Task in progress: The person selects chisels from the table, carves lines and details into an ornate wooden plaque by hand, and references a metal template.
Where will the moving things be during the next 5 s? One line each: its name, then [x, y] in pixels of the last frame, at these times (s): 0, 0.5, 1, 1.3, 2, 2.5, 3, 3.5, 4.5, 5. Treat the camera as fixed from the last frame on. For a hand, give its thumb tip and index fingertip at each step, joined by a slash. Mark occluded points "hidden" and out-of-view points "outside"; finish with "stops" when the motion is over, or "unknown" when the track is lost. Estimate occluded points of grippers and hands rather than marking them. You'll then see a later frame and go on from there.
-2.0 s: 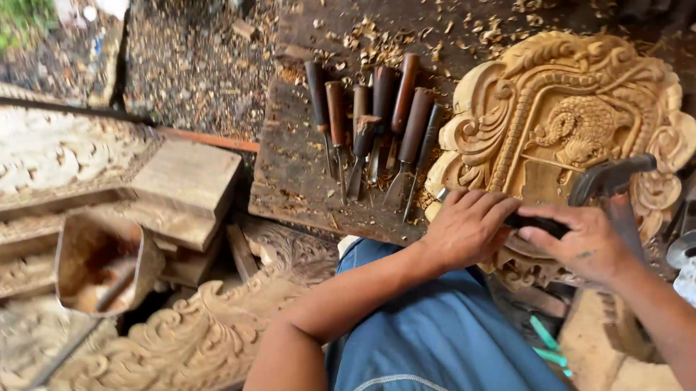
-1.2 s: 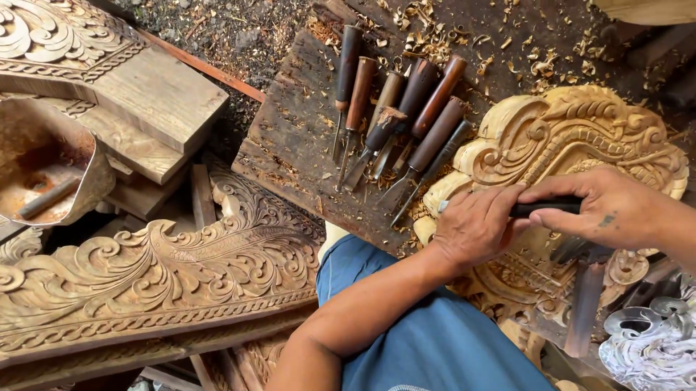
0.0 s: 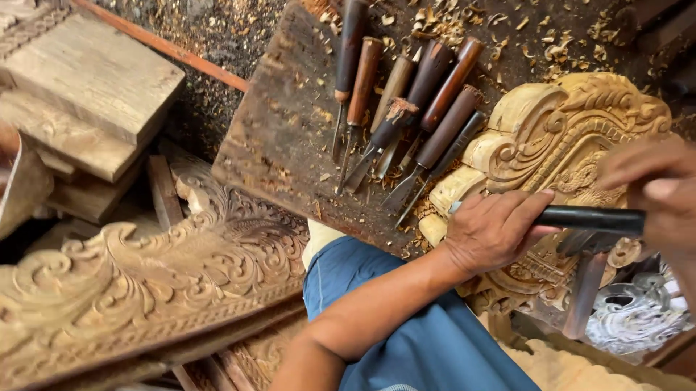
black-handled chisel: [552, 216] [548, 229] [543, 236] [517, 236] [519, 265] [527, 270] [515, 269] [490, 262] [474, 226] [542, 296]
left hand: [556, 229]/[548, 186] [555, 241]/[543, 206] [550, 247]/[540, 212] [539, 249]/[531, 216] [522, 285]/[534, 240] [527, 281]/[538, 230] [517, 277]/[525, 230] [489, 265]/[499, 220] [475, 228]/[486, 194] [521, 311]/[555, 277]
right hand: [635, 196]/[608, 191] [595, 240]/[585, 228] [573, 284]/[561, 254] [567, 300]/[551, 263] [541, 298]/[535, 261] [553, 317]/[548, 287] [541, 314]/[535, 276] [512, 319]/[505, 279] [480, 248]/[476, 215] [555, 315]/[555, 286]

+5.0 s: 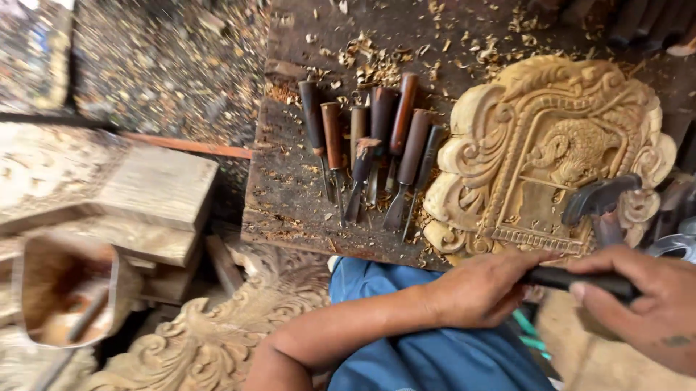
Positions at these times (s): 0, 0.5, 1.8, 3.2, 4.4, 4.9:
black-handled chisel: [549, 277] [546, 239] [517, 262] [508, 263] [534, 158] [512, 176]
left hand: [527, 298]/[546, 257] [511, 268]/[521, 243] [520, 276]/[514, 245] [516, 280]/[515, 244] [478, 200]/[493, 177] [469, 209]/[469, 193]
right hand: [575, 292]/[566, 263] [560, 238]/[563, 208] [528, 279]/[521, 255] [523, 287]/[515, 257] [603, 99]/[621, 62] [535, 95]/[518, 72]

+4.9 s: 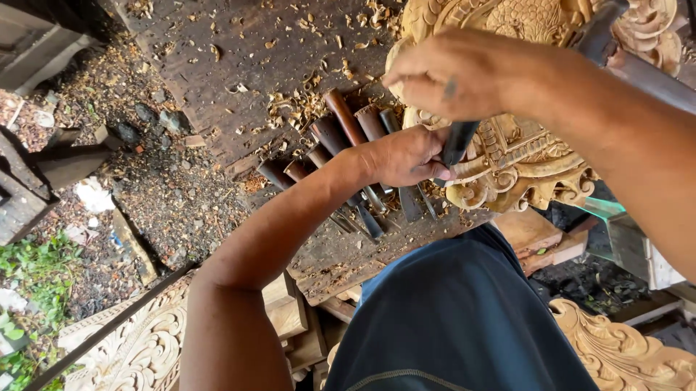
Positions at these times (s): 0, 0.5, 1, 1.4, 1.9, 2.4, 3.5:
black-handled chisel: [459, 136] [444, 146] [400, 158] [371, 166] [340, 175] [356, 227] [341, 217]
left hand: [452, 180]/[444, 164] [442, 182]/[429, 172] [442, 178]/[455, 158] [431, 169]/[436, 160] [381, 183]/[372, 169] [390, 222]/[377, 211] [374, 206]/[361, 199]
right hand: [411, 74]/[389, 63] [397, 82]/[352, 63] [359, 124]/[328, 99] [367, 109]/[317, 74] [523, 200]/[509, 173] [541, 204]/[526, 180] [553, 162]/[541, 146]

